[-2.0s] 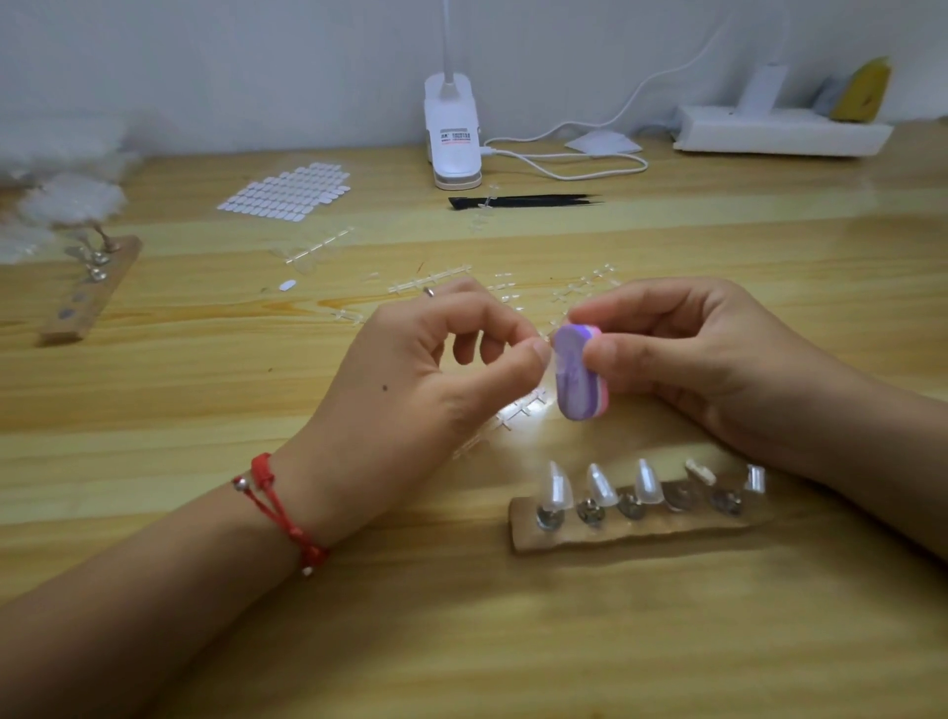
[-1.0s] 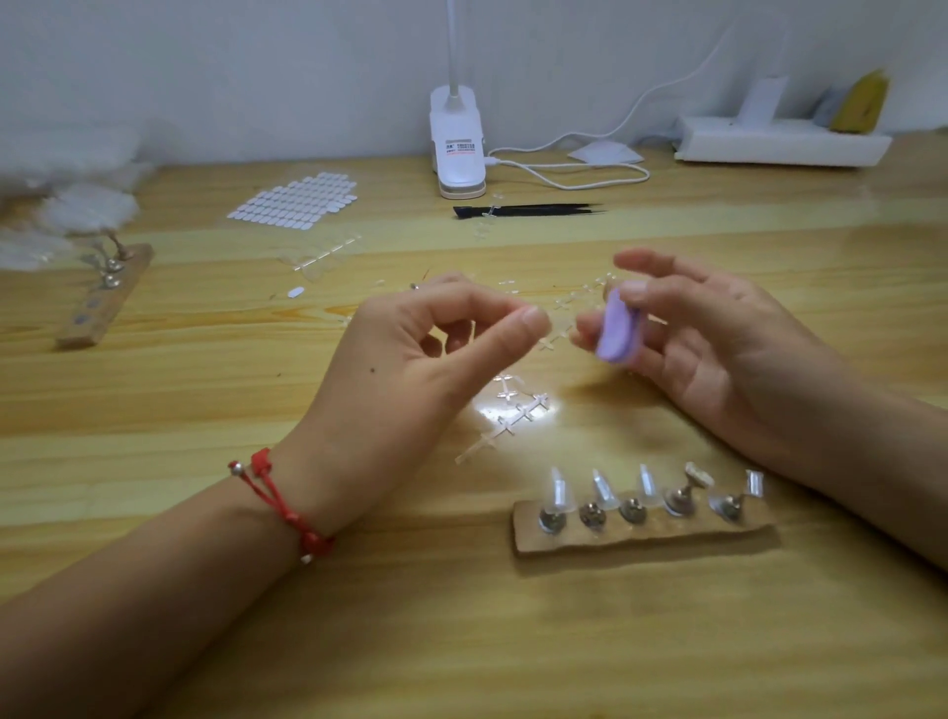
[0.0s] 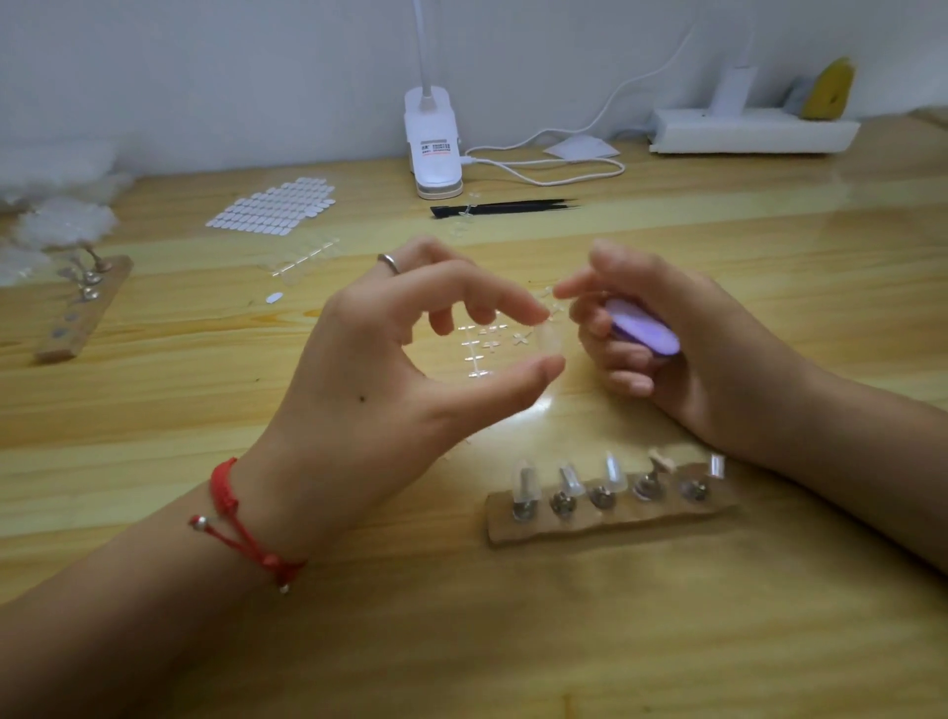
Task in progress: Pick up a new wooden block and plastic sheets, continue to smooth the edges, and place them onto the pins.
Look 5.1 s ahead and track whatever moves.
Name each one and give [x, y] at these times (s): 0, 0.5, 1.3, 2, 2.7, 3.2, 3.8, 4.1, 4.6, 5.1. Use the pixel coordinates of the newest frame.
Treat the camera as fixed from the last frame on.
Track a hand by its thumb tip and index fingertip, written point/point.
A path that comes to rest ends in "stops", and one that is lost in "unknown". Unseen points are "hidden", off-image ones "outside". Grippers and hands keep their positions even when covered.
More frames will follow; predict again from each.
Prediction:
purple and pink nail buffer: [643, 326] [658, 324] [651, 324] [661, 316] [661, 314] [630, 311] [627, 321] [616, 338] [554, 319] [545, 324]
clear plastic nail tip: [551, 340] [678, 457] [669, 462] stops
clear plastic nail tip: hidden hidden hidden hidden hidden [533, 310] [530, 322] [503, 263] [529, 311] [534, 318]
thin clear plastic sprue strip: [491, 412] [491, 412] [491, 412] [491, 412] [491, 412] [527, 363] [538, 386] [521, 397] stops
left hand: [578, 373]/[560, 323] [746, 497]/[693, 451] [739, 488]/[665, 449] [742, 397]/[632, 325] [527, 392]/[513, 372] [538, 312]/[534, 293] [546, 328]/[544, 331] [521, 267]/[511, 273] [535, 312]/[530, 317] [534, 319]/[541, 325]
right hand: [576, 263]/[558, 307] [613, 239]/[584, 296] [595, 243]/[578, 297] [619, 232]/[591, 278] [618, 233]/[598, 269] [558, 322]/[536, 325] [548, 341]/[537, 350] [554, 297]/[520, 258] [562, 346]/[544, 228] [567, 335]/[525, 274]

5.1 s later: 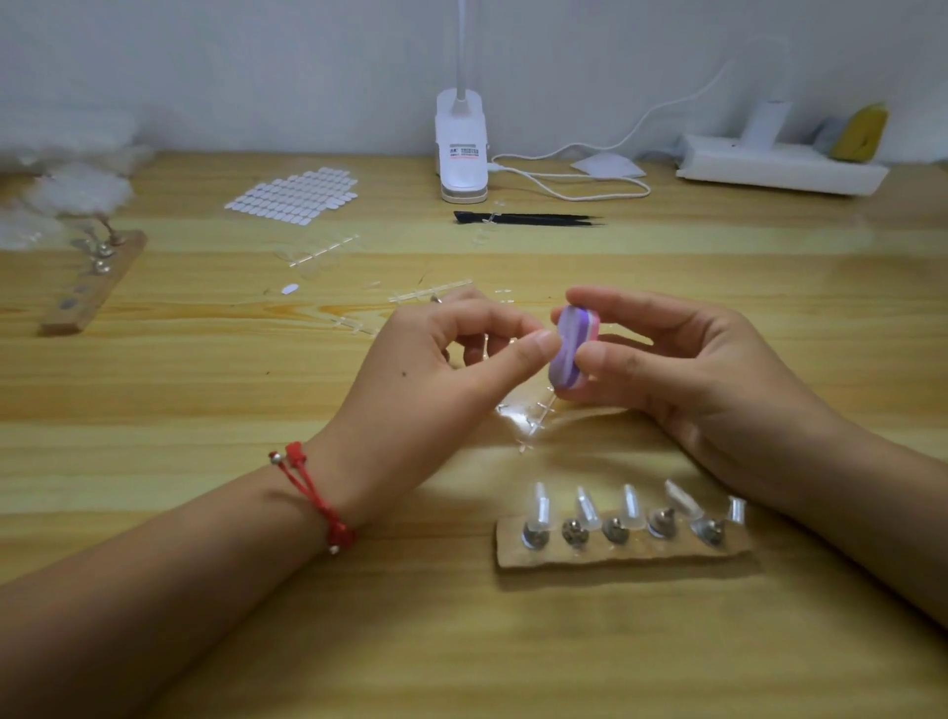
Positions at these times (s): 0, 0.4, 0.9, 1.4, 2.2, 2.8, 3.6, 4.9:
purple and pink nail buffer: [573, 348] [572, 350] [575, 355] [574, 356] [565, 368] [566, 378] [592, 353] [575, 363]
clear plastic nail tip: [560, 340] [558, 338] [556, 340] [554, 345] [546, 342] [546, 335] [560, 363] [559, 370]
left hand: [561, 341]/[566, 347] [556, 343]/[559, 351] [557, 350]/[556, 353] [565, 352]/[557, 360] [554, 351]/[551, 361] [554, 341]/[552, 359] [565, 369]/[563, 381] [568, 371]/[563, 386]
right hand: [596, 362]/[556, 294] [594, 359]/[560, 291] [603, 366]/[564, 297] [599, 364]/[561, 298] [589, 379]/[547, 308] [577, 407]/[556, 335] [603, 381]/[605, 324] [606, 378]/[565, 315]

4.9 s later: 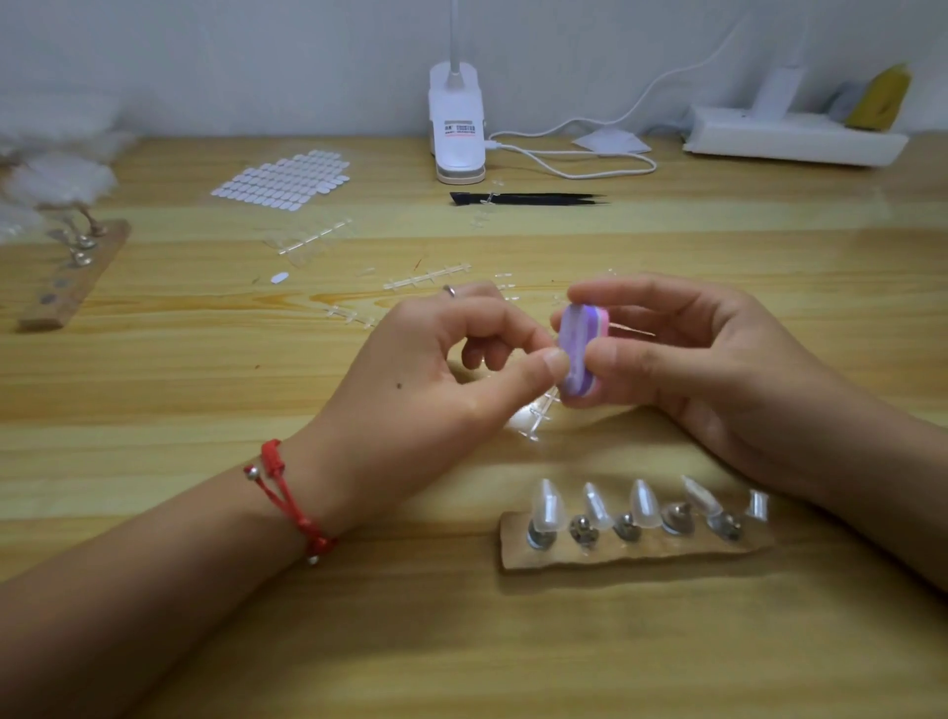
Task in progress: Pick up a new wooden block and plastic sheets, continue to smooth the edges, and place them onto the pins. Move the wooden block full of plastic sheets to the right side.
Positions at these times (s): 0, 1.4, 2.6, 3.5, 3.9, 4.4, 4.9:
purple and pink nail buffer: [581, 350] [694, 333] [935, 476] [752, 376] [752, 376] hidden hidden
wooden block with five metal pins: [635, 537] [635, 537] [635, 537] [635, 537] [832, 579] outside outside
clear plastic nail tip: [564, 357] [571, 319] [766, 508] [769, 509] [769, 509] hidden hidden
left hand: [575, 359]/[569, 375] [574, 323]/[586, 330] [572, 329]/[591, 338] [567, 331]/[588, 340] [665, 383]/[661, 387] outside outside
right hand: [616, 366]/[570, 298] [579, 337]/[568, 289] [798, 607]/[748, 508] [819, 446]/[715, 317] outside/[897, 412] outside outside

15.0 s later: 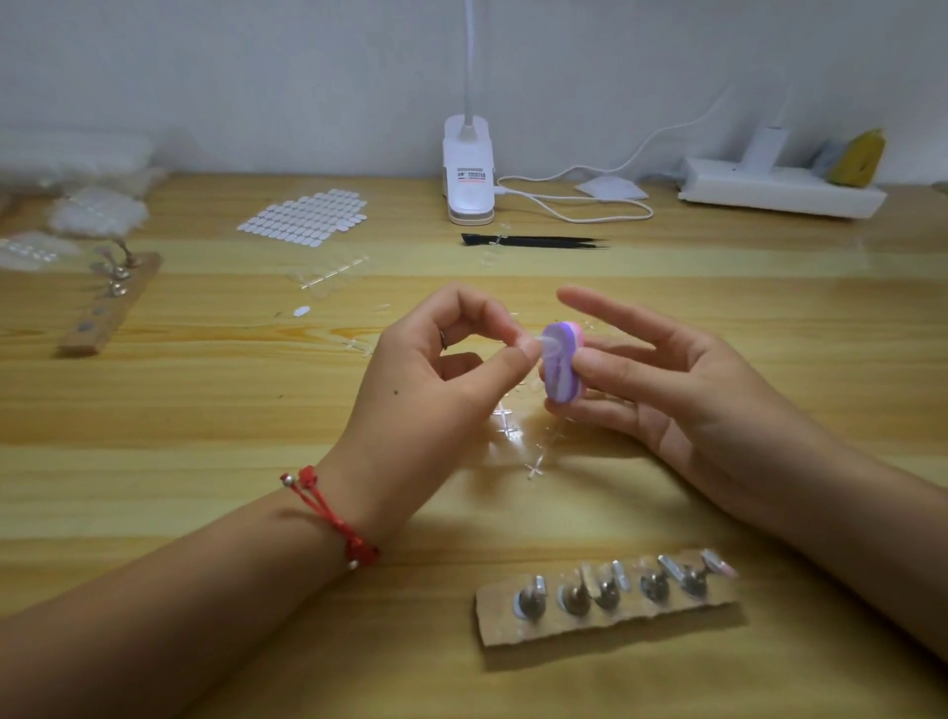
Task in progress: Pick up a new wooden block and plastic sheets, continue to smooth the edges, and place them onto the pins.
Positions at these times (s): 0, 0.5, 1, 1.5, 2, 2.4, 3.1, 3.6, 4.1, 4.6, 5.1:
purple and pink nail buffer: [561, 362] [570, 356] [582, 370] [592, 366] [581, 359] [588, 349] [584, 368] stops
clear plastic nail tip: [547, 347] [552, 373] [568, 364] [567, 362] [565, 355] [575, 368] [561, 352] [550, 348] [564, 353] stops
left hand: [542, 345]/[515, 344] [543, 367]/[499, 365] [575, 364]/[542, 344] [579, 365]/[571, 336] [566, 365]/[565, 332] [576, 373]/[581, 348] [572, 365]/[577, 341] [574, 359]/[560, 333] [566, 362]/[561, 349] [570, 347]/[564, 367] [570, 357]/[562, 385]
right hand: [588, 368]/[548, 304] [590, 363]/[555, 325] [590, 359]/[552, 330] [589, 376]/[569, 326] [594, 369]/[577, 308] [608, 346]/[569, 310] [599, 355]/[561, 331] [585, 379]/[573, 323] [597, 378]/[574, 327] [594, 376]/[575, 326] [601, 363]/[575, 330]

